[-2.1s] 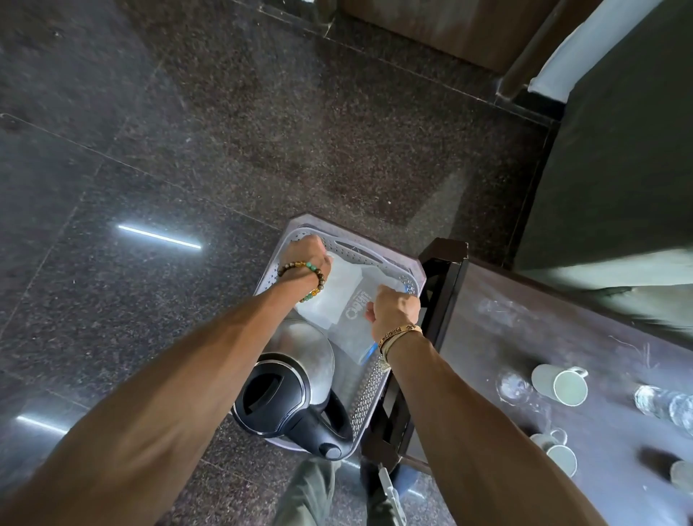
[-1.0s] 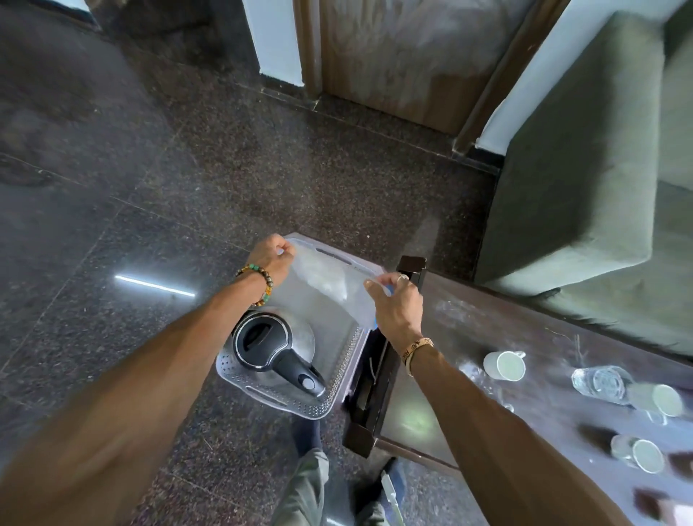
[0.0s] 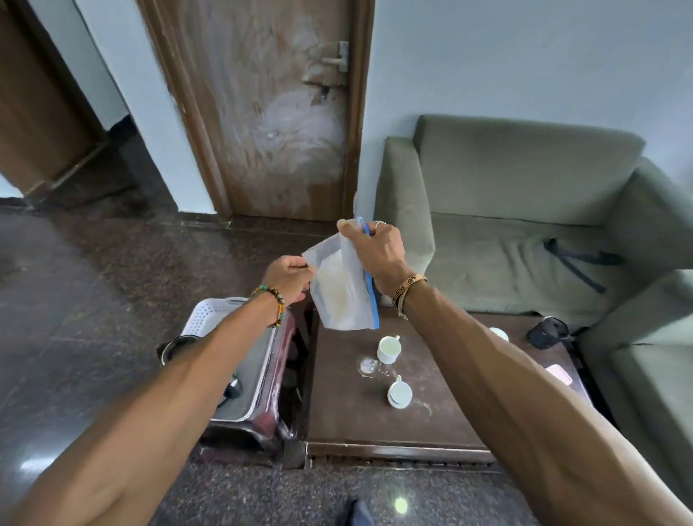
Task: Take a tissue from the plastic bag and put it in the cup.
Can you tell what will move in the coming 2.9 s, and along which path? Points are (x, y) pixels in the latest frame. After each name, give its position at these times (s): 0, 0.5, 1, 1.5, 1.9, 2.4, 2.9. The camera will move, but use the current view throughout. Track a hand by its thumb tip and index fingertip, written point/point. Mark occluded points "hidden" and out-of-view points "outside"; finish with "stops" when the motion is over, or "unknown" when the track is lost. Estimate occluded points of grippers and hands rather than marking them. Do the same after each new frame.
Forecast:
clear zip plastic bag: (344, 282) (424, 324) (476, 360) (481, 374) (466, 345) (480, 334) (448, 370)
white tissue: (336, 286) (416, 336) (476, 372) (472, 382) (440, 347) (461, 330) (433, 365)
left hand: (316, 266)/(308, 261) (425, 280)/(419, 279) (486, 347)/(467, 331) (470, 349)/(464, 353) (487, 353)/(480, 359) (480, 341)/(435, 332) (391, 314)/(415, 326)
right hand: (341, 219)/(352, 247) (445, 240)/(444, 276) (481, 306)/(487, 320) (516, 337)/(509, 320) (484, 378)/(483, 383) (471, 358)/(479, 331) (466, 397)/(455, 379)

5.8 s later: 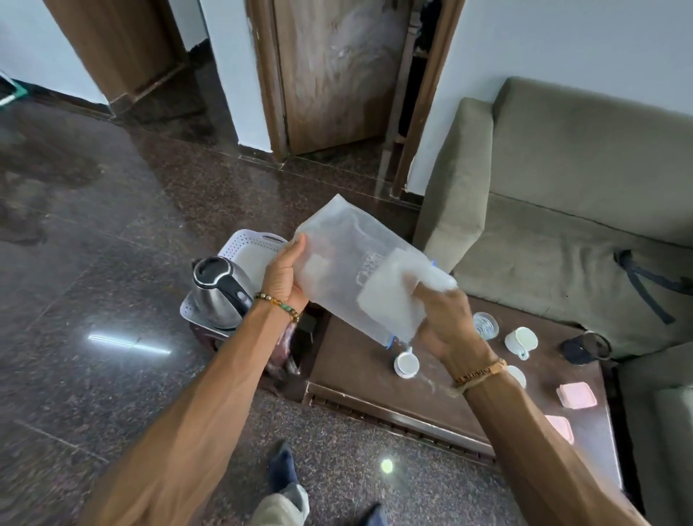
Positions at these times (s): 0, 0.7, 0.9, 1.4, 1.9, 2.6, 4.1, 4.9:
clear zip plastic bag: (363, 266) (317, 193) (309, 194) (280, 221) (268, 257) (267, 247) (271, 261) (271, 261)
white tissue: (398, 293) (341, 249) (337, 241) (308, 237) (281, 271) (282, 257) (406, 230) (578, 324)
left hand: (314, 241)/(323, 237) (274, 172)/(290, 176) (267, 175)/(283, 177) (243, 218)/(237, 217) (235, 252)/(231, 247) (253, 229)/(244, 240) (406, 222)/(403, 213) (595, 306)/(575, 303)
right hand: (407, 282)/(403, 274) (339, 231)/(340, 230) (336, 224)/(332, 229) (304, 227)/(308, 231) (283, 263)/(287, 267) (283, 248)/(286, 253) (412, 226)/(419, 226) (591, 313)/(587, 326)

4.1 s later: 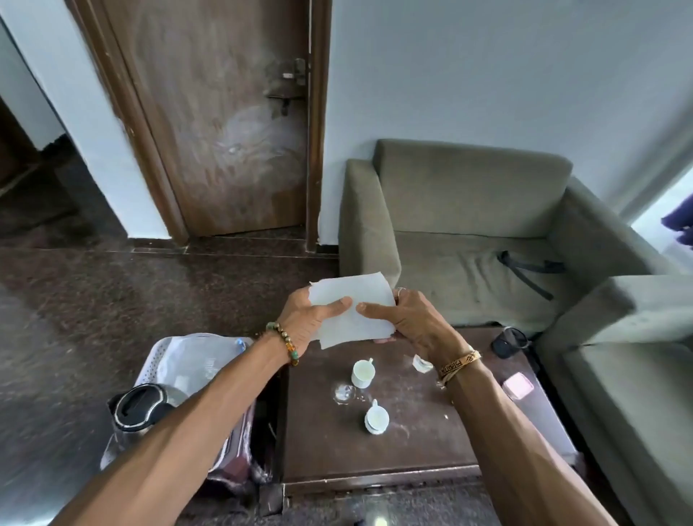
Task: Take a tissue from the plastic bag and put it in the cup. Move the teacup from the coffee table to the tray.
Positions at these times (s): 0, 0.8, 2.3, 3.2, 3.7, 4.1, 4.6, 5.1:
white tissue: (352, 309) (504, 342) (536, 342) (516, 333) stops
left hand: (350, 302)/(343, 291) (512, 323)/(498, 324) (528, 341)/(522, 338) (514, 333)/(508, 335) (512, 334)/(506, 336) (512, 336)/(507, 336) (523, 318)/(518, 314) (537, 293)/(530, 288)
right hand: (357, 306)/(362, 301) (512, 330)/(513, 340) (542, 343)/(553, 351) (521, 335)/(519, 337) (521, 339)/(520, 342) (520, 342)/(519, 344) (542, 327)/(554, 317) (565, 298)/(578, 285)

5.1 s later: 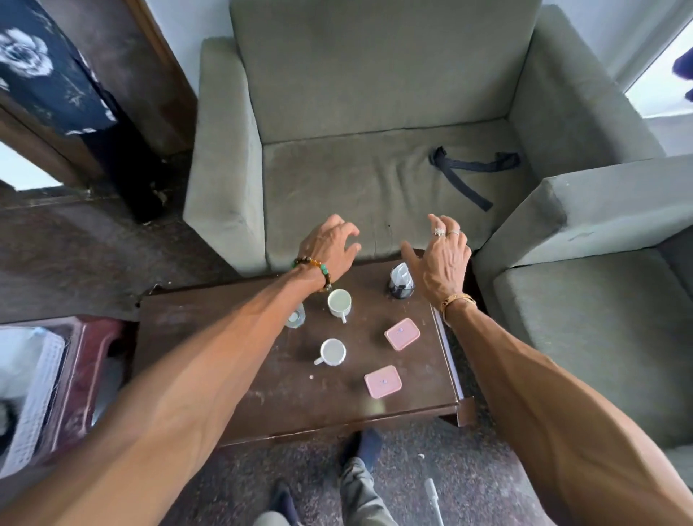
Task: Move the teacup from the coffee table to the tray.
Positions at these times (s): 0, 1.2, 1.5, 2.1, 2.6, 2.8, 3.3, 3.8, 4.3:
white teacup: (220, 388) (220, 388) (220, 388) (220, 388) (220, 388) (220, 388) (220, 388) (224, 391) (153, 381)
left hand: (358, 244)/(355, 235) (82, 353)/(42, 307) (34, 406)/outside outside outside (5, 473)/outside (140, 427)/(127, 413) (212, 417)/(210, 388) (134, 408)/(140, 374)
right hand: (404, 245)/(432, 220) (173, 348)/(209, 264) (135, 373)/(165, 286) (37, 487)/(60, 398) outside/(3, 393) (44, 460)/(67, 392) (168, 404)/(182, 358) (220, 406)/(223, 368) (137, 398)/(134, 361)

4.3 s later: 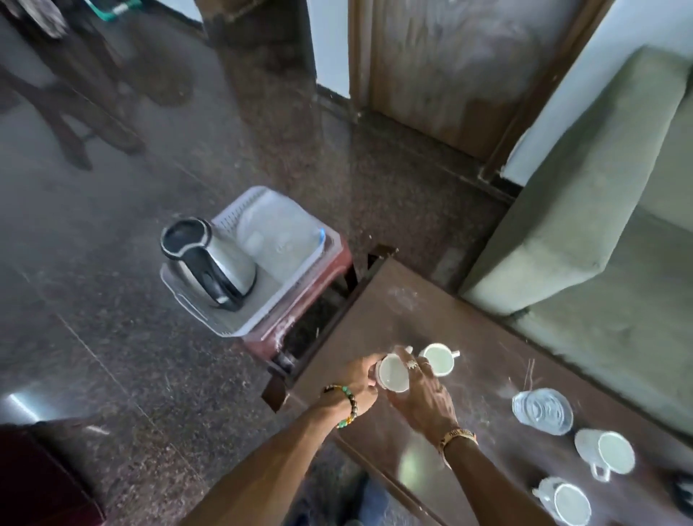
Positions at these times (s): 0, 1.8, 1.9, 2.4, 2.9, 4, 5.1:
white teacup: (393, 373) (262, 223) stops
left hand: (369, 389)/(388, 357) (231, 210)/(245, 205) (231, 203)/(241, 201) (304, 211)/(317, 209) (417, 310)/(426, 303) (643, 519)/(654, 517) (551, 512)/(556, 481)
right hand: (384, 387)/(398, 344) (254, 231)/(263, 197) (253, 231)/(266, 194) (318, 231)/(352, 211) (462, 341)/(504, 318) outside outside/(605, 505)

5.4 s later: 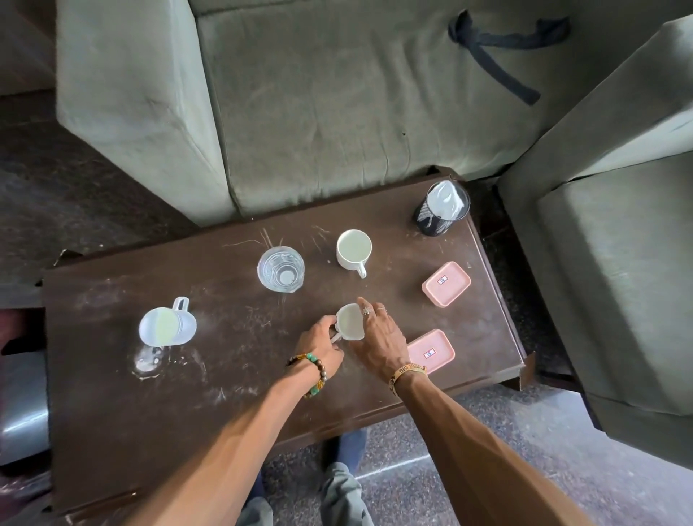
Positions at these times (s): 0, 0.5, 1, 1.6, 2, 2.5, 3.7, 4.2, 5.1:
white teacup: (350, 322) (299, 311) outside hidden hidden hidden outside outside outside
left hand: (336, 347)/(338, 319) (274, 343)/(279, 309) outside unknown
right hand: (343, 341)/(360, 298) (274, 347)/(312, 289) outside unknown

